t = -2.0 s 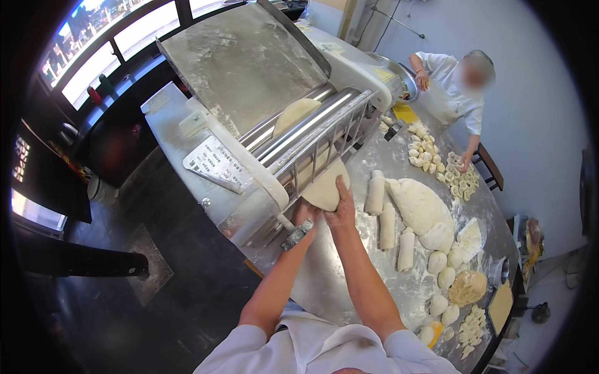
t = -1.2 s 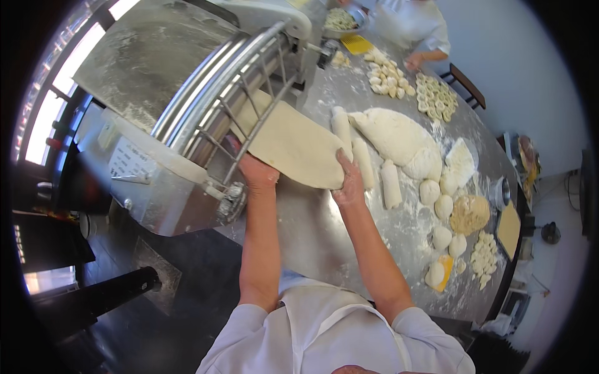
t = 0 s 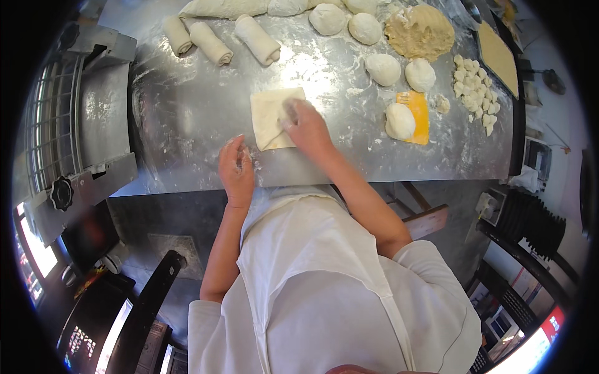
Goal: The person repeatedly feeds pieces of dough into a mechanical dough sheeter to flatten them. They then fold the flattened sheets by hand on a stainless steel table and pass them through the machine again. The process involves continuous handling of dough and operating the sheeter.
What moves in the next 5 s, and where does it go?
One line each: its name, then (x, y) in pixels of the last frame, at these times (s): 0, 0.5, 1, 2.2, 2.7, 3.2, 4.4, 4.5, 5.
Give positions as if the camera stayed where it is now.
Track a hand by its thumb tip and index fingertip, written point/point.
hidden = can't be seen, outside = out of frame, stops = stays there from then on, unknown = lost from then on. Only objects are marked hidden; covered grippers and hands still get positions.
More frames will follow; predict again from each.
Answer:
white dough piece: (277, 118) (291, 114) (297, 120) (315, 71) (307, 97) (259, 125) (271, 122) stops
left hand: (245, 153)/(243, 137) (305, 174)/(305, 143) (239, 144)/(239, 125) (346, 85)/(348, 75) (316, 94)/(311, 88) (253, 108)/(231, 89) (262, 173)/(268, 149) (257, 170)/(266, 151) (230, 151)/(218, 132)
right hand: (287, 114)/(292, 101) (257, 96)/(262, 73) (255, 126)/(267, 91) (340, 142)/(338, 136) (349, 146)/(349, 143) (347, 137)/(346, 134) (252, 104)/(265, 74) (251, 101)/(265, 72) (241, 109)/(257, 80)

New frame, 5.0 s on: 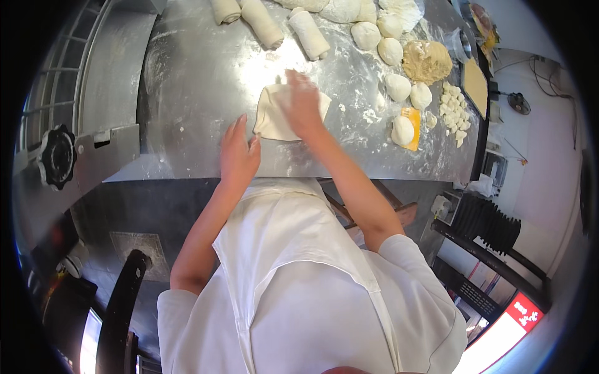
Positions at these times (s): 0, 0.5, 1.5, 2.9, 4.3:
white dough piece: (288, 112) (287, 116) hidden hidden (146, 50)
left hand: (254, 138)/(243, 116) (279, 112)/(265, 105) unknown
right hand: (273, 97)/(290, 72) (338, 104)/(342, 95) (339, 104)/(337, 103) (97, 41)/(80, 66) (207, 10)/(210, 12)

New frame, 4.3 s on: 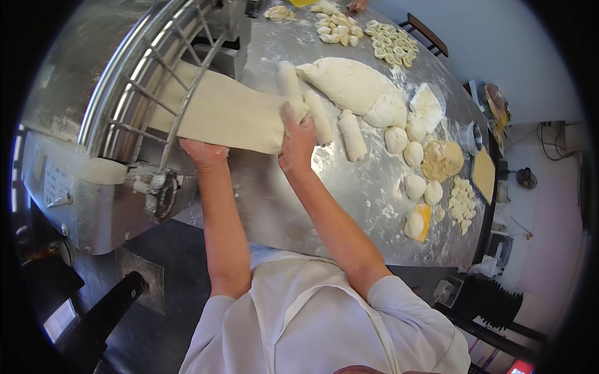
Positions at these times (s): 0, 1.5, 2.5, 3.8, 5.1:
white dough piece: (225, 114) (338, 207) (321, 191) (368, 215) (342, 189)
left hand: (181, 119)/(192, 99) (305, 204)/(297, 195) (294, 139)/(268, 130) (377, 223)/(365, 203) (337, 206)/(340, 185)
right hand: (287, 104)/(286, 104) (305, 181)/(300, 175) (380, 196)/(380, 190) (382, 191)/(382, 186) (383, 205)/(383, 202)

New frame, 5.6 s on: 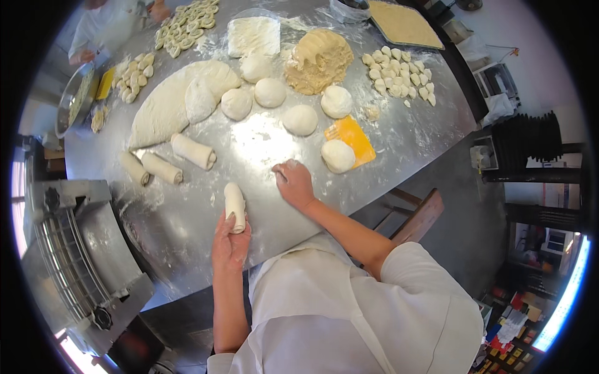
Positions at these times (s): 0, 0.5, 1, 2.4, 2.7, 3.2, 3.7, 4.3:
white dough piece: (235, 207) (272, 40) (290, 35) stops
round white dough piece: (236, 104) (236, 104) (236, 104) (226, 220) (228, 216) (232, 211) (231, 216) (235, 189)
left hand: (231, 215)/(232, 205) (267, 33)/(274, 38) (224, 102)/(212, 87) (235, 212)/(215, 201) (239, 206)/(214, 195) (236, 200)/(213, 189) (226, 225)/(215, 215) (211, 225)/(202, 213)
right hand: (280, 174)/(276, 172) (269, 192)/(265, 187) (267, 199)/(262, 194) (254, 49)/(260, 41) (253, 37)/(252, 36) (242, 162)/(232, 153) (225, 211)/(230, 198) (250, 212)/(240, 207)

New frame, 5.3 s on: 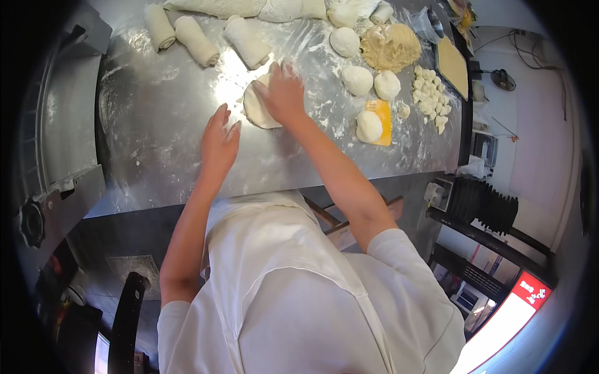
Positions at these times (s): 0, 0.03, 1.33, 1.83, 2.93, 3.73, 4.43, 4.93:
round white dough piece: (267, 102) (269, 100) (287, 99) (278, 118) (287, 117) (230, 135) (280, 101) (206, 155)
left hand: (237, 123)/(228, 106) (243, 116)/(231, 96) (305, 109)/(292, 95) (285, 125)/(273, 98) (285, 113)/(270, 102) (229, 131)/(210, 126) (296, 109)/(286, 93) (214, 153)/(184, 141)
right hand: (260, 81)/(282, 61) (265, 81)/(284, 64) (326, 112)/(326, 104) (304, 107)/(308, 93) (315, 93)/(322, 80) (295, 100)/(290, 89) (319, 90)/(318, 86) (316, 92)/(313, 89)

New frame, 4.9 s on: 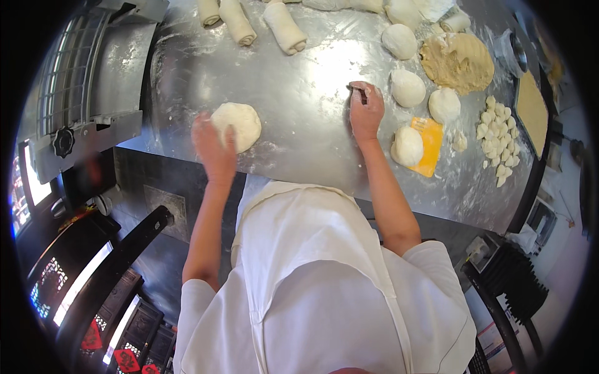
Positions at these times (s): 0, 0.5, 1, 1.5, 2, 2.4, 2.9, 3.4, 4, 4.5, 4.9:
round white dough piece: (234, 128) (243, 109) (251, 114) (268, 110) (46, 93) hidden (56, 75) (56, 75) (62, 78) (86, 72) (101, 67)
left hand: (237, 128)/(211, 111) (268, 115)/(246, 84) (230, 139)/(217, 116) (248, 110)/(235, 109) unknown
right hand: (357, 91)/(353, 86) (312, 80)/(309, 72) (233, 83)/(241, 62) (317, 88)/(318, 80) (309, 91)/(306, 87) (314, 90)/(309, 88) (259, 55)/(258, 54) (129, 44)/(129, 54) (106, 43)/(93, 62) (121, 50)/(126, 46) (140, 39)/(147, 35)

